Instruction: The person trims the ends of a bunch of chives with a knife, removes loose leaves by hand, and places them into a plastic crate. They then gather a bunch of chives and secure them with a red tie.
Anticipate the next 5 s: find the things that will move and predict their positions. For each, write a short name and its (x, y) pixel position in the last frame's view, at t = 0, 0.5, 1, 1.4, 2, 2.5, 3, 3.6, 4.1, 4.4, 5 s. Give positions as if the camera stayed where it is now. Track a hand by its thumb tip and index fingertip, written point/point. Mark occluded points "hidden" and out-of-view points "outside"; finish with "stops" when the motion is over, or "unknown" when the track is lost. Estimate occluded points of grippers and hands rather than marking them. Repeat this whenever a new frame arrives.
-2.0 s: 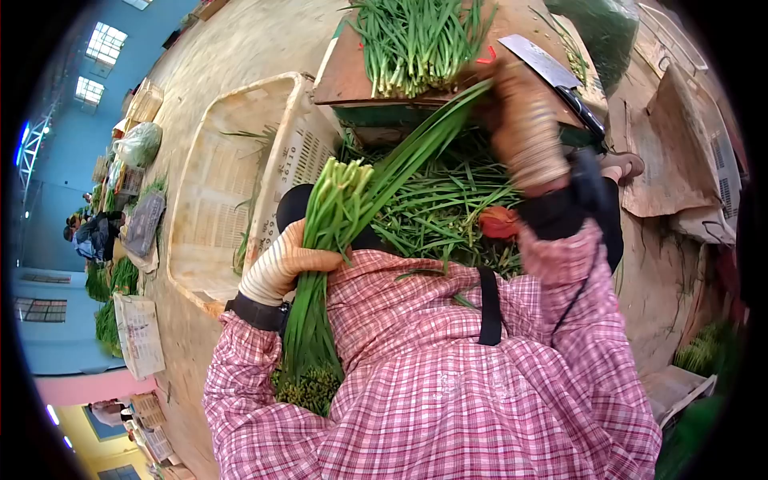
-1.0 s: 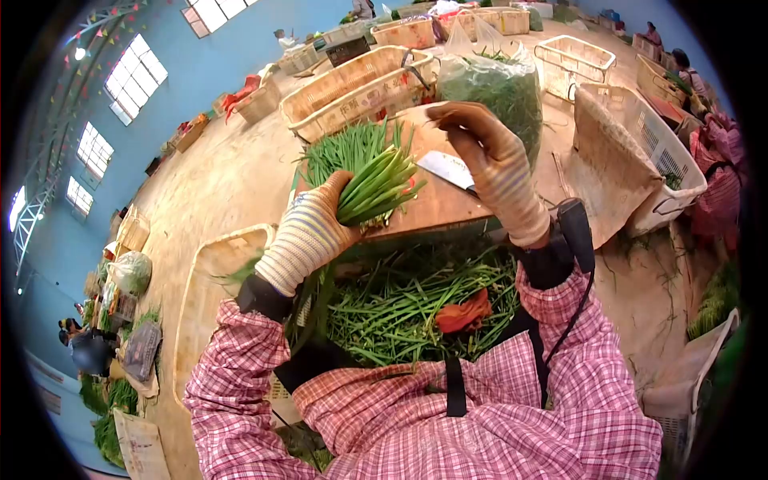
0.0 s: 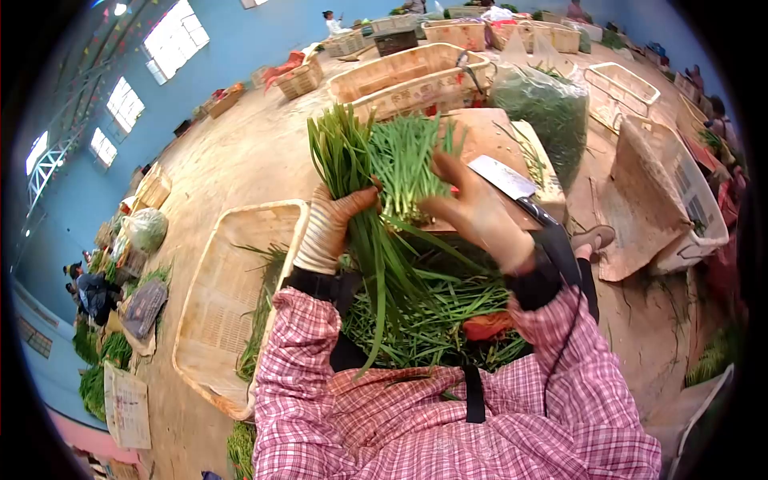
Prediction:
handful of chives: (360, 210) (407, 243) (397, 265) (408, 266) (410, 273) (379, 280) (374, 278) (446, 252) (387, 179) (356, 234) (338, 294)
left hand: (372, 191)/(371, 178) (418, 243)/(422, 223) (395, 263)/(411, 247) (408, 269)/(422, 252) (414, 276)/(425, 252) (370, 268)/(386, 256) (374, 254)/(369, 243) (463, 270)/(448, 232) (385, 209)/(395, 168) (347, 247)/(356, 207) (330, 298)/(340, 264)
right hand: (420, 201)/(434, 159) (419, 184)/(419, 184) (447, 210)/(442, 206) (418, 206)/(419, 205) (420, 214)/(422, 217) (580, 145)/(562, 145) (442, 244)/(452, 210) (456, 214)/(447, 188) (541, 150)/(523, 139) (421, 216)/(426, 191) (487, 240)/(484, 239)

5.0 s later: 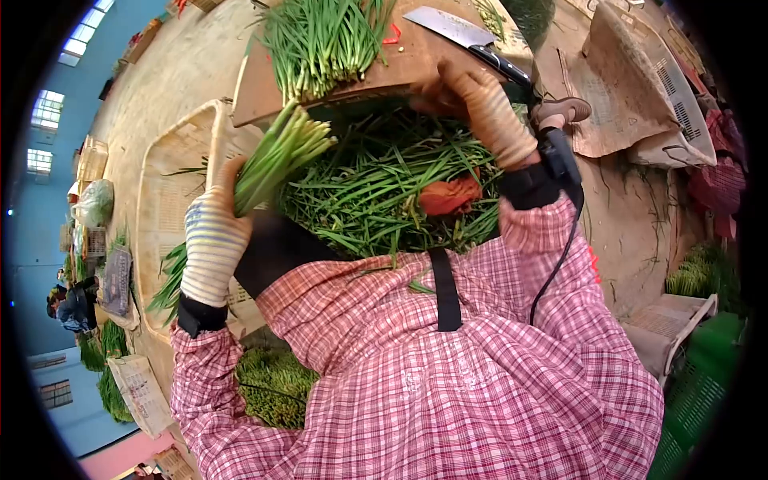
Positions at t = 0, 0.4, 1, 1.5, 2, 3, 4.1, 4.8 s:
handful of chives: (250, 192) (256, 200) (266, 201) (262, 201) (277, 202) (274, 196) (296, 207) (324, 220)
red-orange cloth: (449, 196) (444, 179) (422, 120) (417, 150) (422, 193) (422, 181) (427, 135) (377, 162)
left hand: (242, 200)/(243, 155) (252, 208)/(264, 153) (262, 200)/(293, 153) (257, 198)/(289, 152) (283, 190)/(316, 145) (279, 182)/(316, 138) (310, 236)/(317, 218) (351, 249)/(354, 236)
right hand: (435, 89)/(432, 89) (452, 164)/(448, 156) (425, 120)/(410, 115) (424, 135)/(422, 123) (353, 164)/(345, 126) (364, 169)/(355, 160) (447, 128)/(439, 101) (364, 159)/(356, 128)

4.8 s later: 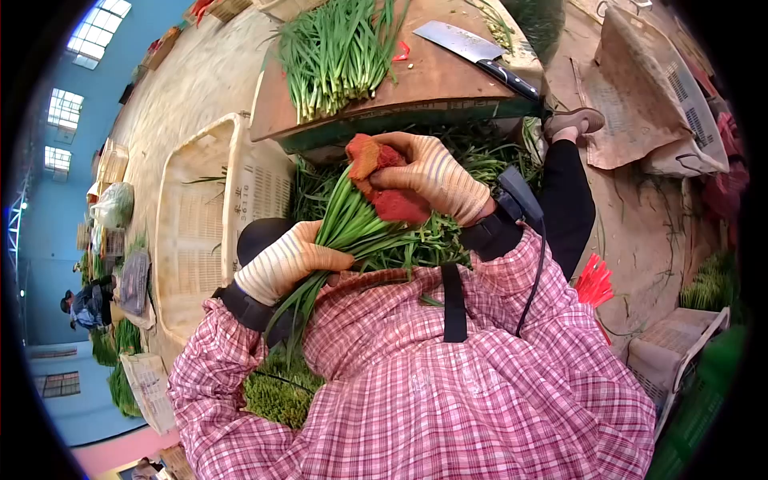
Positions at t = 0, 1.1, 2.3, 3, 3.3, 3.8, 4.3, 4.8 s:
handful of chives: (334, 234) (310, 256) (298, 241) (306, 146) (296, 151) (271, 149) (234, 156) (215, 164)
red-orange cloth: (384, 180) (413, 153) hidden (431, 198) stops
left hand: (358, 262)/(362, 249) (327, 272)/(338, 254) (317, 255)/(328, 241) (250, 201)/(253, 180) (317, 163)/(349, 146) (305, 130)/(313, 123) (259, 134)/(266, 132) (222, 145)/(236, 142)
right hand: (372, 178)/(365, 147) (412, 163)/(395, 139) (382, 217)/(337, 128) (364, 176)/(371, 151) (367, 190)/(373, 173) (347, 152)/(352, 141) (373, 151)/(379, 142) (418, 181)/(427, 174)

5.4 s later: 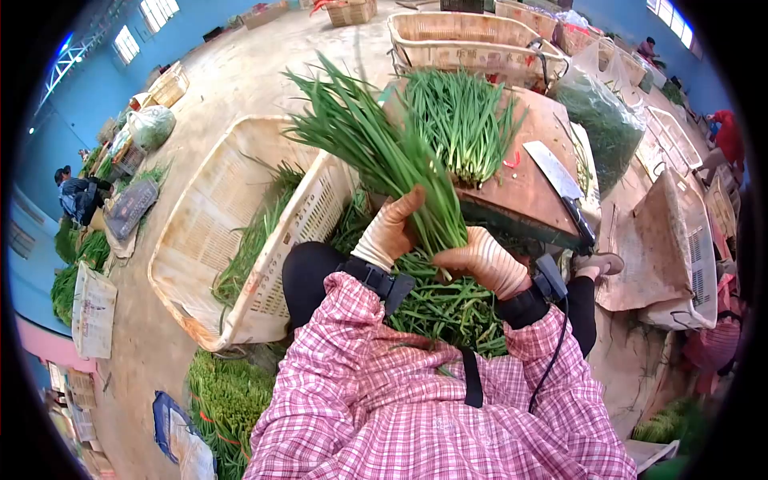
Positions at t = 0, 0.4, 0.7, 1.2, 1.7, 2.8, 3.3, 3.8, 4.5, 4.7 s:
handful of chives: (396, 168) (418, 204) (422, 203) (433, 197) (436, 199) (379, 207) (378, 207) (423, 98) (437, 113) (439, 114)
left hand: (416, 187)/(440, 175) (447, 231)/(448, 222) (451, 248)/(447, 229) (454, 257)/(456, 239) (453, 258)/(455, 241) (417, 218)/(420, 207) (426, 227)/(417, 203) (433, 86)/(448, 76) (474, 132)/(439, 91) (472, 136)/(450, 102)
right hand: (437, 258)/(432, 249) (432, 276)/(434, 281) (471, 248)/(473, 244) (461, 191)/(465, 183) (459, 201)/(460, 189) (492, 221)/(465, 216) (417, 287)/(434, 236) (426, 178)/(435, 176) (435, 147)/(440, 157) (451, 136)/(444, 147)

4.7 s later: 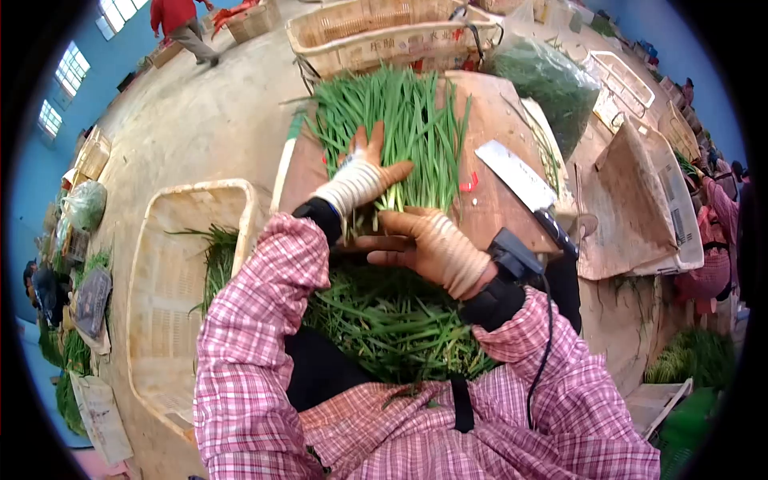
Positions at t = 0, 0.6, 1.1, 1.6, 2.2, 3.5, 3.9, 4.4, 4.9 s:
large bundle of chives: (408, 134) (395, 150) (388, 154) (388, 154) (388, 154) (398, 169) (397, 170) (394, 154) (376, 170)
red tie: (469, 182) (469, 182) (398, 170) (327, 163) (466, 174) (482, 167) (480, 171) (445, 139) (447, 141)
left hand: (412, 168)/(375, 123) (407, 164)/(380, 128) (330, 172)/(328, 168) (329, 182)/(321, 167) (324, 156)/(322, 151) (361, 214)/(365, 213) (361, 221)/(361, 207) (422, 185)/(421, 186) (426, 173)/(428, 175)
right hand: (387, 202)/(380, 213) (447, 200)/(441, 184) (448, 182)/(444, 173) (417, 168)/(411, 155) (477, 162)/(468, 160) (493, 154)/(484, 152) (491, 160)/(485, 154) (442, 128)/(438, 130) (446, 130)/(453, 133)

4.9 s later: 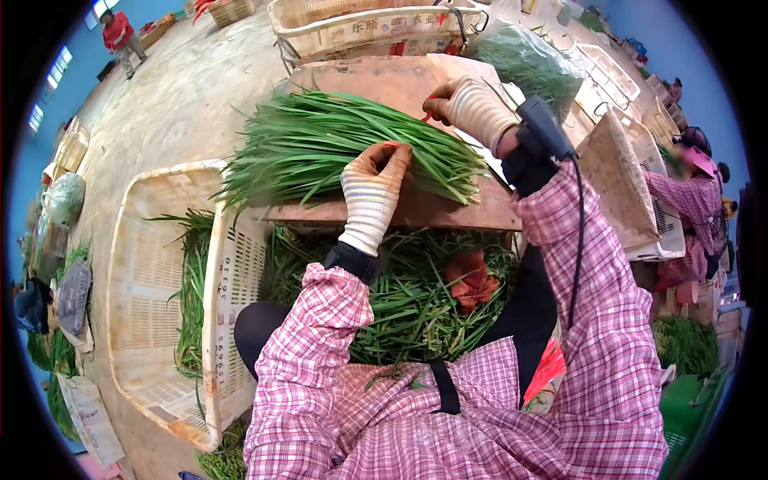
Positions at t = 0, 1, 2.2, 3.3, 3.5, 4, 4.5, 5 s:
large bundle of chives: (354, 146) (348, 154) (324, 141) (343, 139) (332, 137) stops
red tie: (426, 118) (421, 158) (403, 125) (419, 132) (411, 127) (412, 142) (417, 132) (410, 134)
left hand: (405, 147)/(406, 150) (425, 177)/(420, 177) (410, 117)/(410, 121) (421, 140)/(418, 134) (406, 137)/(401, 132) (410, 149)/(398, 141) (424, 131)/(407, 124) (415, 140)/(404, 138)
right hand: (426, 106)/(433, 110) (422, 144)/(423, 139) (430, 148)/(427, 141) (425, 139)/(434, 124) (414, 127)/(419, 126) (415, 131)/(421, 134) (419, 127)/(420, 128) (411, 132)/(420, 133)

